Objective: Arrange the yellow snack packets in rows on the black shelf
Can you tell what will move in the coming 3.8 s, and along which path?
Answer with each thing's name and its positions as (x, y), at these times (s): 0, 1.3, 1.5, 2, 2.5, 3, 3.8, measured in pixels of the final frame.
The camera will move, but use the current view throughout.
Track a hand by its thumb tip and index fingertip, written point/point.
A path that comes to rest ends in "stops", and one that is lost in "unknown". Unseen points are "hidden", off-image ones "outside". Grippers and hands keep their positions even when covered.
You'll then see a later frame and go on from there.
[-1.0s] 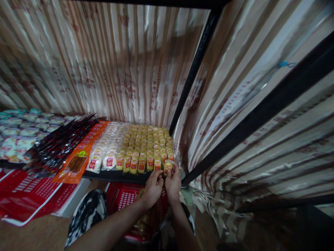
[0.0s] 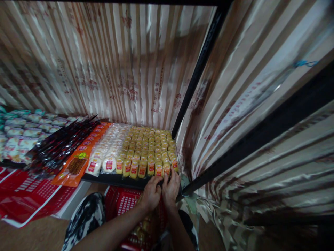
left hand: (157, 189)/(164, 180) (134, 174)/(134, 161) (136, 171)/(136, 158) (136, 167)/(135, 155) (138, 166)/(136, 156) stops
right hand: (168, 173)/(171, 167) (136, 153)/(139, 145) (135, 144)/(137, 138) (131, 139)/(135, 135) (128, 138)/(132, 133) (128, 135)/(132, 130) (131, 133)/(138, 129)

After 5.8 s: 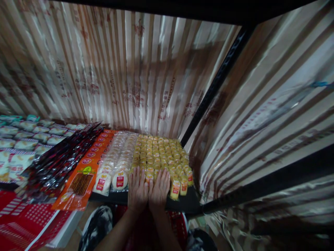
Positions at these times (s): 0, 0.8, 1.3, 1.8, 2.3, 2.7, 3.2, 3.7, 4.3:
left hand: (145, 182)/(144, 170) (163, 163)/(160, 157) (163, 160)/(159, 152) (169, 157)/(166, 150) (170, 157)/(166, 150) (169, 155)/(165, 147) (167, 150)/(163, 144) (169, 146)/(165, 140) (167, 156)/(166, 149)

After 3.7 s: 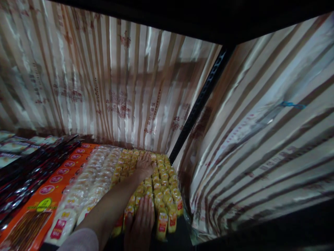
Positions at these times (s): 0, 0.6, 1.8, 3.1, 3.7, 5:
yellow snack packet with red label: (172, 222) (172, 222) (172, 222) (170, 219) (169, 214) (169, 215)
left hand: (155, 162)/(152, 155) (152, 177)/(152, 167) (154, 239)/(161, 234) (151, 248)/(161, 230) (149, 250)/(161, 226) (161, 235)/(167, 218)
right hand: (129, 212)/(144, 199) (130, 212)/(141, 198) (157, 238)/(168, 220) (171, 221)/(172, 210) (170, 215)/(171, 203) (170, 218)/(173, 205)

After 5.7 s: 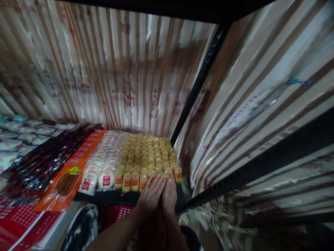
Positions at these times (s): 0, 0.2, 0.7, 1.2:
left hand: (162, 193)/(166, 182) (162, 195)/(167, 184) (166, 201)/(172, 190) (165, 201)/(170, 191)
right hand: (170, 180)/(170, 174) (172, 181)/(170, 174) (172, 178)/(168, 173) (166, 170)/(166, 163)

